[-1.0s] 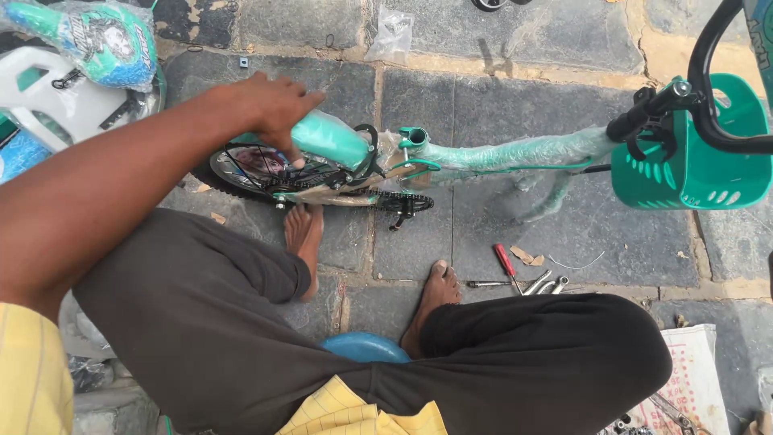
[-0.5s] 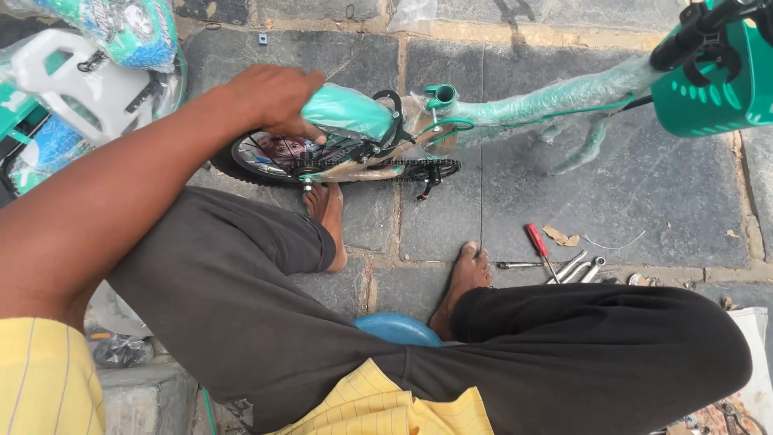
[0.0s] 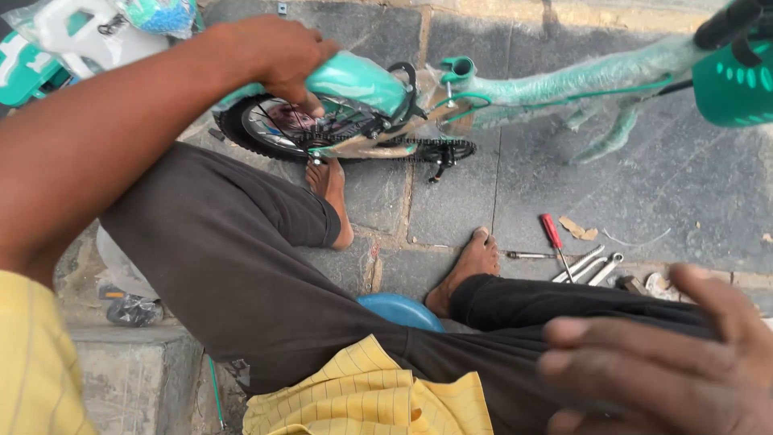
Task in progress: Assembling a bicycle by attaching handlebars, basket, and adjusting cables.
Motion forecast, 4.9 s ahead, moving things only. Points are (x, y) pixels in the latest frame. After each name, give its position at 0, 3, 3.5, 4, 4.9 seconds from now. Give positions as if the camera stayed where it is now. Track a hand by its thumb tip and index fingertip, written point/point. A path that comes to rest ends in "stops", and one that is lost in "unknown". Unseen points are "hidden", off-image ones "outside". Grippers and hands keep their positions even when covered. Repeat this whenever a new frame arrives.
teal children's bicycle: (489, 94) (504, 118) (486, 111) stops
small silver wrench: hidden hidden (388, 153) (389, 162) (403, 159)
left hand: (322, 122)/(333, 51) (383, 137)/(377, 121) (377, 138)/(383, 129) (378, 142)/(385, 132) (372, 144)/(384, 130)

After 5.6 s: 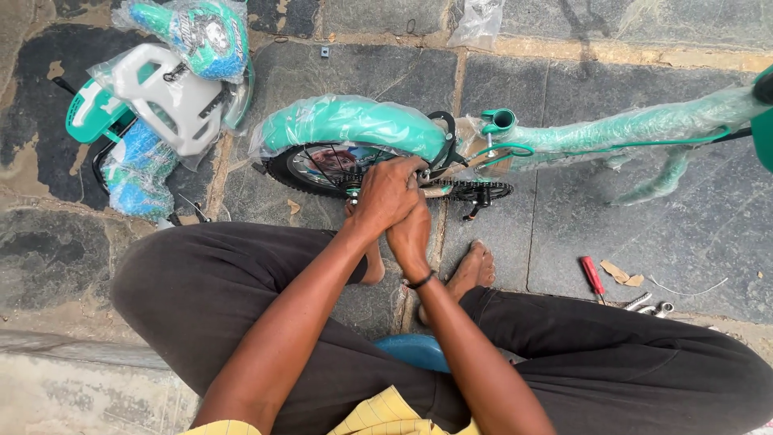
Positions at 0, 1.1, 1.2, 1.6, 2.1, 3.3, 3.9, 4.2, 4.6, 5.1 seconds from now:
small silver wrench: hidden (422, 191) (434, 188) (427, 193) (458, 186) (463, 202) (580, 224) (667, 241) (493, 225) (472, 232)
right hand: (393, 202)/(409, 196) (418, 205)/(415, 202) (437, 197)/(434, 202) (423, 207)/(420, 213) (455, 201)/(453, 209) (450, 201)/(440, 221) (699, 249)/(723, 202) (628, 217)/(621, 194) (496, 236)/(495, 232) (472, 242)/(483, 235)

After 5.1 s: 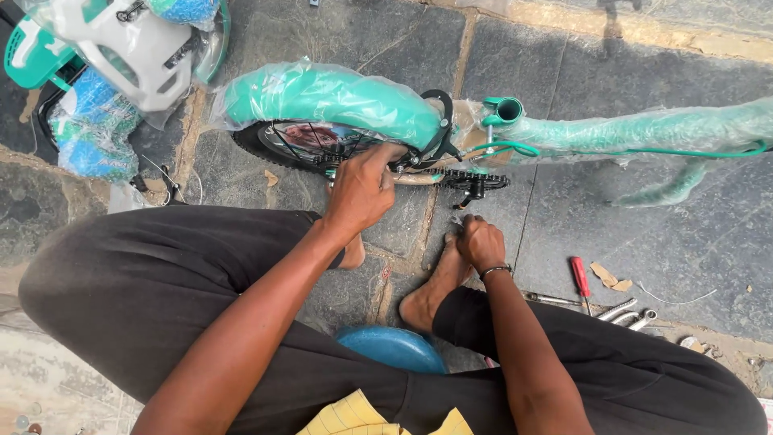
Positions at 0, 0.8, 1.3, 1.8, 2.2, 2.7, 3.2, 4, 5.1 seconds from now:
small silver wrench: (458, 222) (619, 233) (615, 227) (609, 219) (603, 211) (576, 225) (530, 192) hidden (513, 251)
green brake cable: (533, 150) (533, 150) (533, 150) (499, 163) (537, 188) (450, 170) (452, 181) (463, 159) (478, 135)
left hand: (384, 170)/(400, 147) (405, 169)/(408, 159) (394, 176)/(387, 158) (400, 179)/(381, 158) (400, 181)/(383, 158) (395, 192)/(378, 152) (408, 223)/(412, 212) (408, 241)/(398, 202) (442, 179)/(457, 138)
right hand: (457, 233)/(469, 226) (611, 226)/(608, 234) (706, 152)/(702, 149) (511, 146)/(519, 152) (573, 192)/(576, 210) (609, 174)/(589, 192) (529, 182)/(515, 195) (519, 257)/(521, 248) (484, 155)/(485, 136)

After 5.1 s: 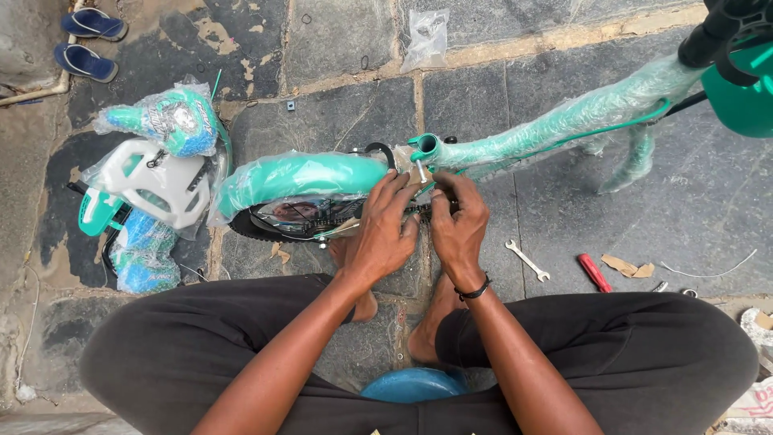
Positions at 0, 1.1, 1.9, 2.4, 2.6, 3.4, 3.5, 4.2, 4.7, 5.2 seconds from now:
green brake cable: (431, 176) (424, 186) (412, 204) (417, 213) (417, 215) stops
left hand: (414, 221)/(417, 183) (404, 211)/(402, 191) (405, 218)/(403, 203) (409, 226)/(393, 202) (410, 228)/(393, 204) (406, 233)/(404, 207) (408, 232)/(402, 216) (408, 232)/(402, 220) (409, 232)/(401, 219) (407, 235)/(381, 191)
right hand: (440, 191)/(437, 176) (432, 203)/(419, 187) (432, 207)/(421, 201) (422, 201)/(427, 208) (424, 199)/(430, 209) (417, 207)/(422, 215) stops

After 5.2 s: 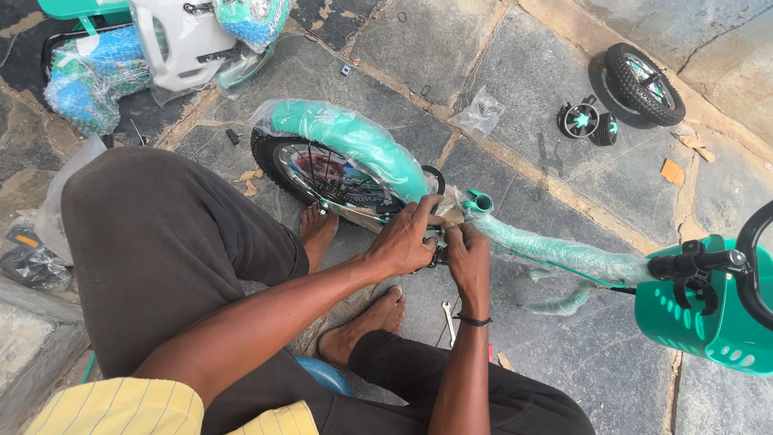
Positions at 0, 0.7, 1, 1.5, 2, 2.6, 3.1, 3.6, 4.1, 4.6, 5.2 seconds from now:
green brake cable: (440, 232) (441, 230) (438, 232) (429, 218) stops
left hand: (431, 241)/(437, 196) (428, 237)/(439, 196) (427, 236)/(440, 197) (447, 188)/(457, 172) (461, 163)/(464, 159) (465, 191)/(463, 190) (464, 193)/(456, 176) (463, 191)/(455, 173) (459, 188)/(451, 173) (459, 194)/(454, 182) (460, 197)/(456, 187)
right hand: (452, 223)/(446, 236) (460, 219)/(453, 237) (451, 214)/(450, 227) (464, 207)/(461, 217) (461, 212)/(452, 217) (459, 216)/(449, 218) (474, 224)/(454, 224) (472, 220)/(454, 220) (471, 223)/(449, 222) (471, 225)/(454, 223) (470, 227)/(451, 228)

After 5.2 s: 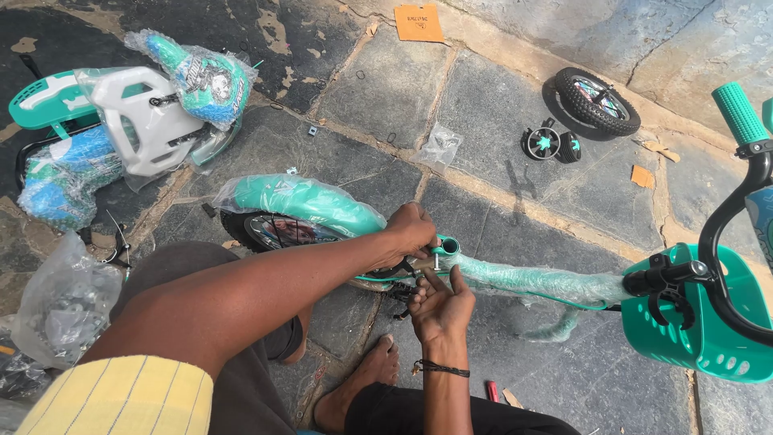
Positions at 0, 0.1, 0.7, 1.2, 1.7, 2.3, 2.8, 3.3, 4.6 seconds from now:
silver seat clamp bolt: (436, 261) (436, 260) (435, 260) (435, 260) (436, 262) (436, 259) (436, 262) (450, 262) (469, 248)
left hand: (437, 240)/(432, 230) (437, 240)/(432, 231) (436, 240)/(431, 232) (437, 239)/(431, 231) (437, 238)/(431, 228) (436, 237)/(434, 228) (437, 236)/(436, 232) (439, 224)/(436, 230) (468, 236)/(471, 233)
right hand: (452, 268)/(433, 272) (448, 268)/(428, 269) (441, 266)/(427, 268) (448, 268)/(435, 269) (449, 266)/(429, 272) (445, 264)/(425, 269) (447, 266)/(426, 271) (459, 278)/(455, 276) (485, 259)/(464, 268)

